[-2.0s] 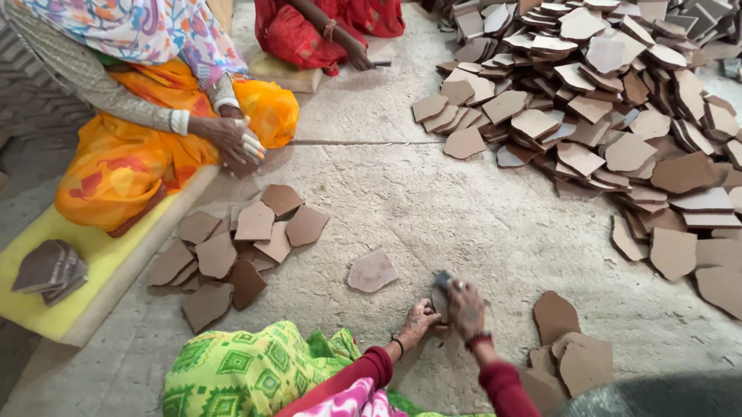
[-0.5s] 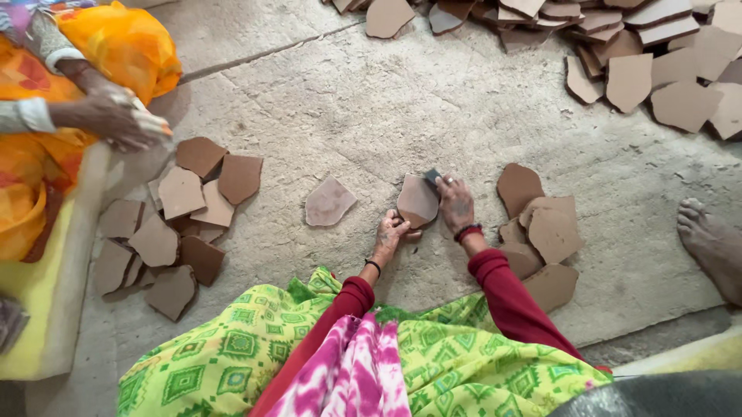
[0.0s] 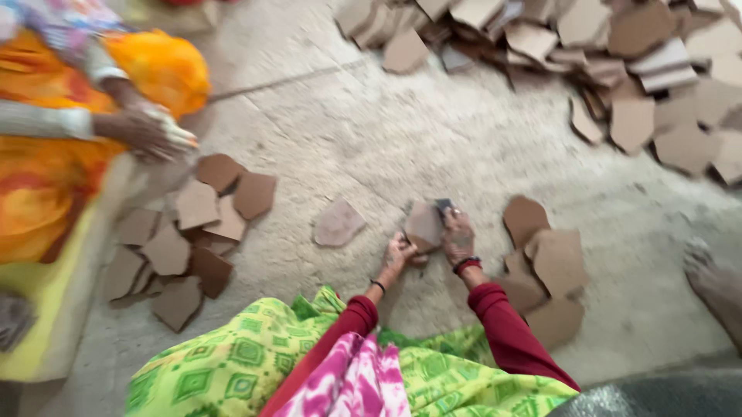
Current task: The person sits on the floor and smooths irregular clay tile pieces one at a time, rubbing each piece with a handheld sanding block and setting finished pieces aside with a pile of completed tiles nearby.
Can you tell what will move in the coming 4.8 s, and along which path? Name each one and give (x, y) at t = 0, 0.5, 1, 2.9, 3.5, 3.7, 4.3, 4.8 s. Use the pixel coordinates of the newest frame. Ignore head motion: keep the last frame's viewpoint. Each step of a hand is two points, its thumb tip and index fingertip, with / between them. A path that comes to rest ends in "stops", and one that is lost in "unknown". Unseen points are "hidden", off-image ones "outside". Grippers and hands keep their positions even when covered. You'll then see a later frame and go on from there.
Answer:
left hand: (421, 242)/(418, 234) (423, 238)/(421, 229) (428, 233)/(424, 224) (107, 166)/(95, 149) (354, 119)/(358, 92) (310, 143)/(309, 126) (371, 54)/(366, 49) (415, 235)/(409, 239)
right hand: (450, 223)/(448, 204) (457, 224)/(451, 206) (439, 227)/(438, 207) (444, 207)/(443, 191) (441, 212)/(439, 195) (439, 213)/(439, 199) (444, 226)/(443, 205) (439, 208)/(436, 197)

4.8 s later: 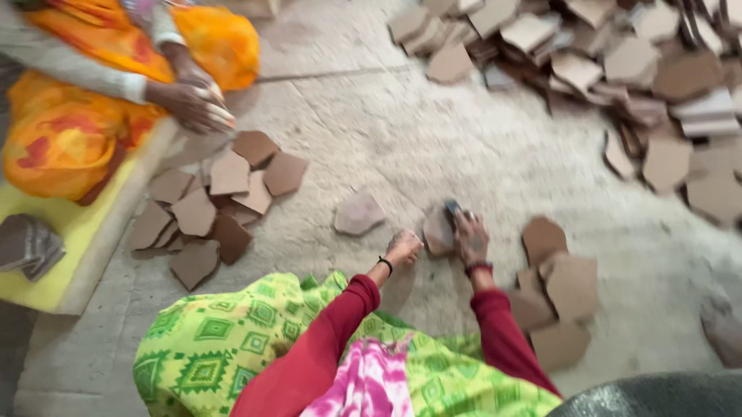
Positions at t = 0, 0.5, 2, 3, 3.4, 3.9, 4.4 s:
dark grey sanding block: (453, 211) (453, 211) (454, 231) (413, 239) (429, 214) (436, 217) (481, 217)
left hand: (429, 243)/(421, 246) (441, 246)/(442, 244) (431, 251)/(431, 254) (425, 250)/(422, 253) (432, 248)/(430, 255) (432, 249)/(432, 254) (432, 252)/(426, 254)
right hand: (457, 220)/(456, 209) (457, 220)/(454, 212) (458, 249)/(457, 229) (426, 253)/(420, 236) (433, 241)/(432, 220) (443, 235)/(437, 220) (486, 217)/(485, 215)

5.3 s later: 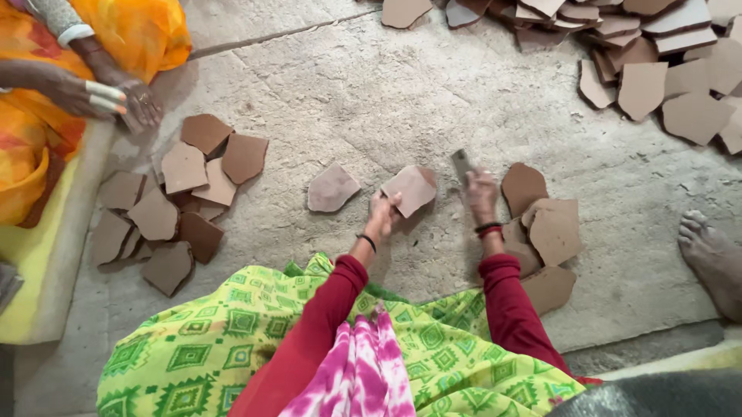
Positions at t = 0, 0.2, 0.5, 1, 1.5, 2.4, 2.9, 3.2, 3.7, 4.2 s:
dark grey sanding block: (463, 166) (405, 202) (415, 177) (417, 187) (415, 198) (415, 195) (414, 190) (427, 173) stops
left hand: (405, 192)/(401, 183) (406, 209)/(401, 198) (405, 207)/(402, 196) (408, 211)/(403, 198) stops
right hand: (463, 170)/(464, 170) (422, 214)/(416, 197) (426, 190)/(420, 174) (428, 203)/(422, 186) (424, 213)/(421, 195) (425, 209)/(421, 194) (424, 202)/(420, 189) (433, 189)/(429, 174) (435, 188)/(432, 172) (436, 191)/(434, 177)

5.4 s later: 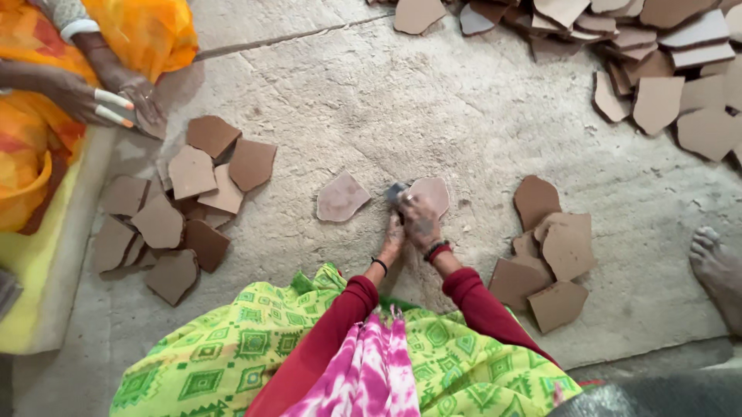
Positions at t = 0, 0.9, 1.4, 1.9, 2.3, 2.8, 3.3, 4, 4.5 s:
pinkish-brown clay tile: (427, 198) (427, 198) (417, 205) (432, 209) (425, 212) (422, 215) (423, 208) (421, 213) (417, 210)
dark grey sanding block: (398, 195) (415, 199) (468, 189) (452, 190) (435, 198) (423, 208) (435, 202) (421, 213) (427, 203)
left hand: (420, 217)/(412, 201) (422, 217)/(414, 202) (406, 211)/(400, 201) (427, 214)/(434, 199) (424, 214)/(432, 208) (425, 212)/(427, 209) (424, 212)/(425, 211) stops
right hand: (413, 206)/(406, 193) (428, 214)/(425, 195) (467, 201)/(470, 191) (454, 204)/(447, 183) (439, 207)/(427, 188) (452, 221)/(432, 196) (454, 221)/(431, 198) (452, 221)/(433, 196) (442, 222)/(425, 194)

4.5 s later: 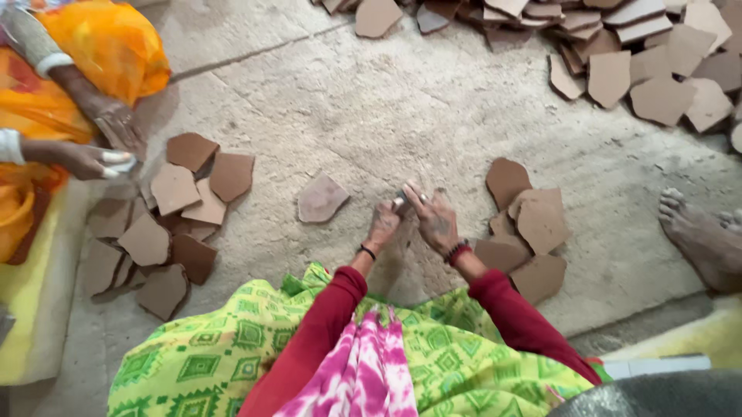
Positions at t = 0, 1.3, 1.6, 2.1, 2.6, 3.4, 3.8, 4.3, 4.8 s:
dark grey sanding block: (407, 197) (415, 193) (422, 200) (422, 196) (421, 197) (423, 198) (418, 194) (421, 193) (431, 190)
left hand: (405, 206)/(404, 204) (407, 212)/(411, 200) (403, 210)/(407, 202) (408, 213)/(411, 199) (405, 214)/(416, 203) (401, 213)/(411, 199) (400, 208)/(413, 195) (402, 203)/(412, 193) (395, 198)/(395, 190)
right hand: (424, 214)/(404, 188) (420, 203)/(427, 197) (431, 208)/(435, 204) (423, 197)/(426, 192) (419, 196)/(425, 189) (426, 197)/(432, 198) (422, 198)/(424, 191) (423, 199)/(429, 192) (444, 198)/(439, 198)

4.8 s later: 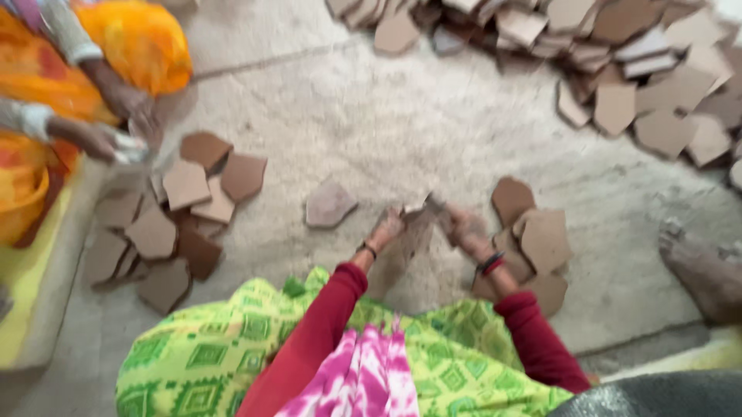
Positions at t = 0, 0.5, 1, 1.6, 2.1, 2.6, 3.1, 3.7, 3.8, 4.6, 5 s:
left hand: (399, 211)/(400, 203) (393, 219)/(392, 215) (408, 218)/(417, 215) (396, 219)/(395, 212) (399, 220)/(399, 218) (400, 229)/(410, 222) (398, 227)/(407, 222) (400, 225)/(409, 220) (402, 225)/(411, 218) (400, 225)/(406, 220) (403, 224)/(405, 223)
right hand: (448, 213)/(443, 213) (430, 210)/(437, 209) (431, 207)/(437, 205) (447, 206)/(448, 210) (432, 212)/(437, 210) (430, 209)/(435, 211) (428, 205)/(429, 211) (444, 206)/(447, 213) (442, 212)/(444, 215) (429, 207)/(435, 204) (429, 205)/(429, 203)

